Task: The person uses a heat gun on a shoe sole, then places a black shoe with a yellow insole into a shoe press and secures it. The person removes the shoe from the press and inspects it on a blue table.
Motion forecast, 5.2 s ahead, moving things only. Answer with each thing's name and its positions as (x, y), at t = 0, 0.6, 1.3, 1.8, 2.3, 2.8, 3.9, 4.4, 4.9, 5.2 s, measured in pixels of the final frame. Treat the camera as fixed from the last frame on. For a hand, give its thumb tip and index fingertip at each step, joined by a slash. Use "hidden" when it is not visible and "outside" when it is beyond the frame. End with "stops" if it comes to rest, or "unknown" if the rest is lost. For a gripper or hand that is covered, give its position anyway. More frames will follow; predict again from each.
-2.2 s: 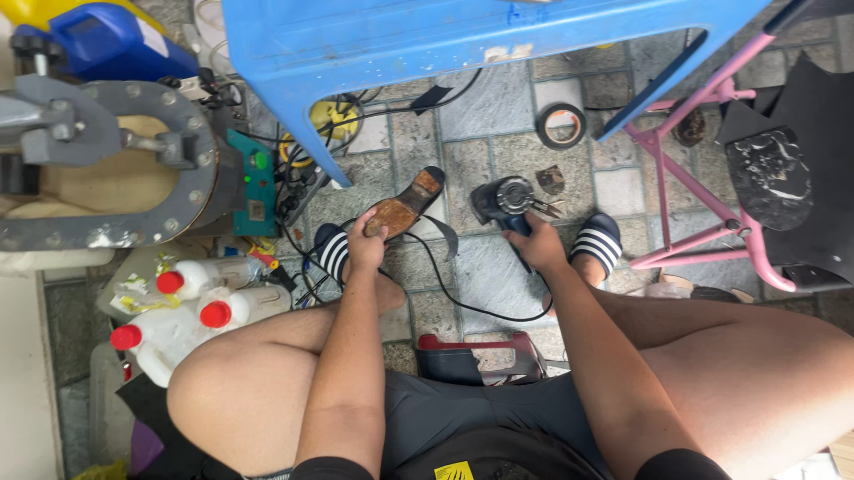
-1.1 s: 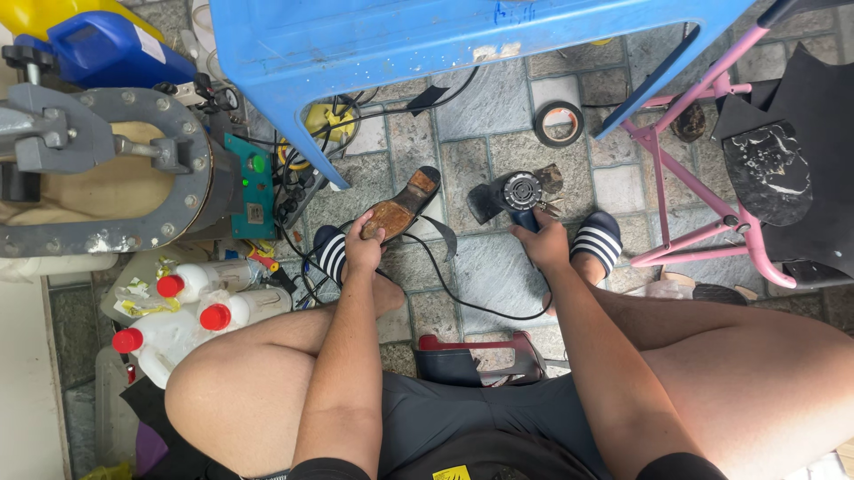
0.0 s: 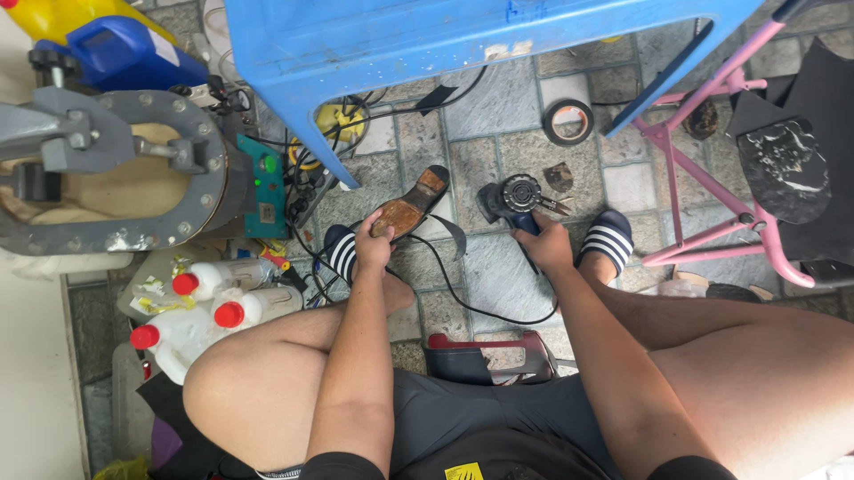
right hand: (511, 231)/(527, 209) (511, 223)/(527, 209) (529, 238)/(539, 217) (513, 220)/(528, 206) (518, 236)/(537, 213) (504, 226)/(518, 210) (521, 229)/(535, 210) (516, 224)/(523, 216) (522, 226)/(534, 213) (507, 220)/(530, 202)

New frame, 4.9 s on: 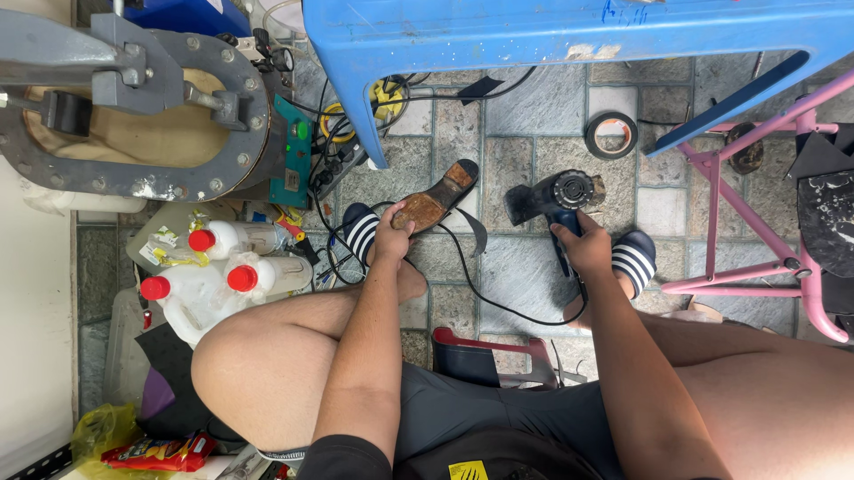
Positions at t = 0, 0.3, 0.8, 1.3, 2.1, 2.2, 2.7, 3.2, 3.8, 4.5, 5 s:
dark blue heat gun: (560, 200) (546, 194) (547, 216) (551, 203) (556, 218) (560, 219) (567, 198) (545, 215) (565, 199) (543, 222) (556, 204)
right hand: (554, 229)/(567, 218) (539, 221)/(564, 206) (546, 246)/(560, 227) (547, 230)/(564, 216) (553, 245)/(565, 229) (557, 245)/(576, 227) (559, 223)/(575, 213) (541, 242)/(550, 229) (558, 224)/(583, 207) (543, 251)/(557, 231) (550, 231)/(575, 214)

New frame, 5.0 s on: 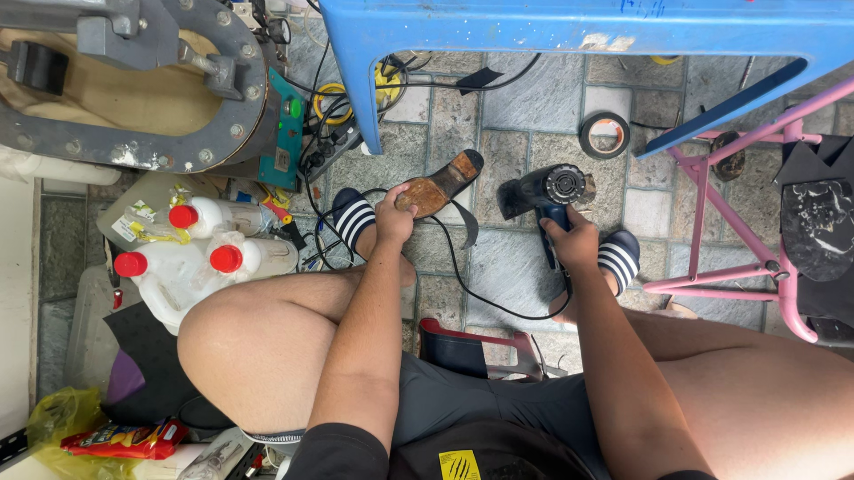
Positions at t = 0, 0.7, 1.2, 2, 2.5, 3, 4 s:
dark blue heat gun: (550, 195) (539, 198) (547, 202) (550, 190) (547, 197) (564, 200) (553, 176)
right hand: (543, 221)/(568, 206) (534, 225)/(555, 203) (541, 228)/(563, 208) (546, 217)/(561, 203) (542, 226)/(551, 217) (559, 228)/(585, 211) (549, 207)/(561, 201)

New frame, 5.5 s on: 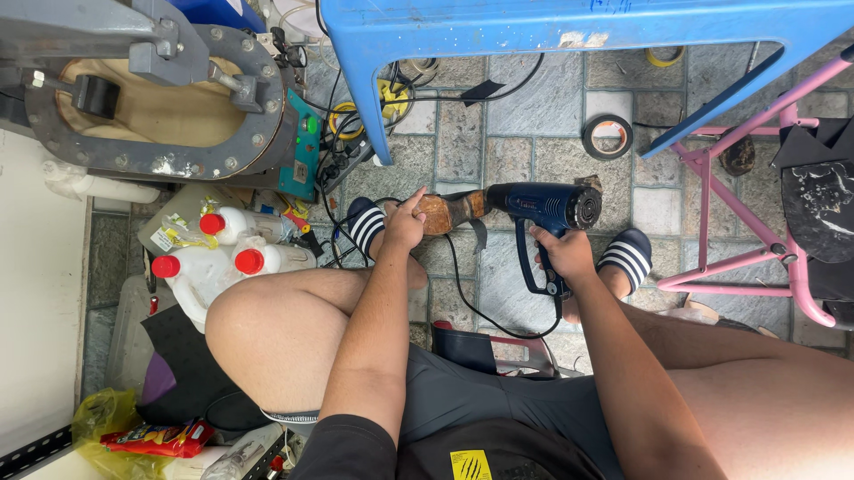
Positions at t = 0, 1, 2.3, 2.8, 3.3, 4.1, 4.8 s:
right hand: (532, 230)/(541, 247) (535, 233)/(542, 242) (521, 239)/(532, 247) (534, 236)/(543, 246) (532, 225)/(542, 235) (517, 225)/(525, 234) (528, 239)/(540, 247)

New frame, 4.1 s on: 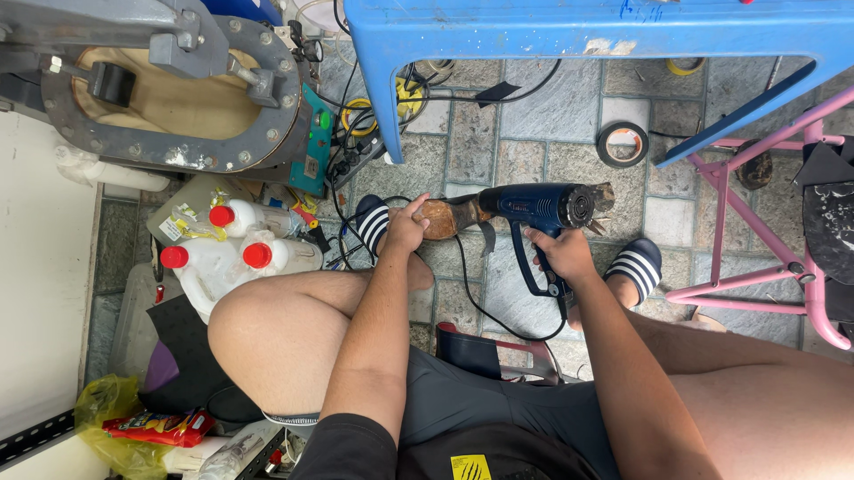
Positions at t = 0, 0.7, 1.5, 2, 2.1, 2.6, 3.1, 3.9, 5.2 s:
dark blue heat gun: (538, 211) (546, 223) (551, 210) (556, 216) (554, 213) (539, 211) (543, 222) (555, 216) (542, 208)
right hand: (527, 232)/(534, 242) (538, 247)/(549, 255) (539, 231)/(546, 243) (545, 234)/(554, 246) (544, 232)/(553, 247) (528, 230)/(536, 240) (534, 243)/(545, 254) (542, 236)/(551, 246) (531, 228)/(540, 239)

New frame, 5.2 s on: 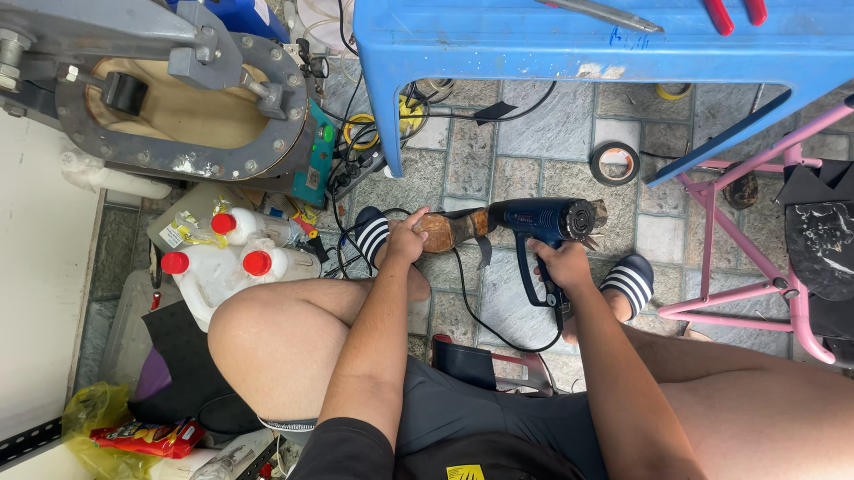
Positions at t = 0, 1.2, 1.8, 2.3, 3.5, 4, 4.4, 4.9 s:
dark blue heat gun: (540, 223) (556, 247) (555, 225) (567, 235) (552, 214) (531, 219) (542, 225) (548, 216)
right hand: (530, 242)/(538, 253) (549, 266)/(566, 278) (542, 242)/(559, 257) (554, 254)/(574, 259) (543, 233)/(549, 238) (526, 242)/(536, 248) (536, 248)/(548, 253) (538, 236)/(548, 242)

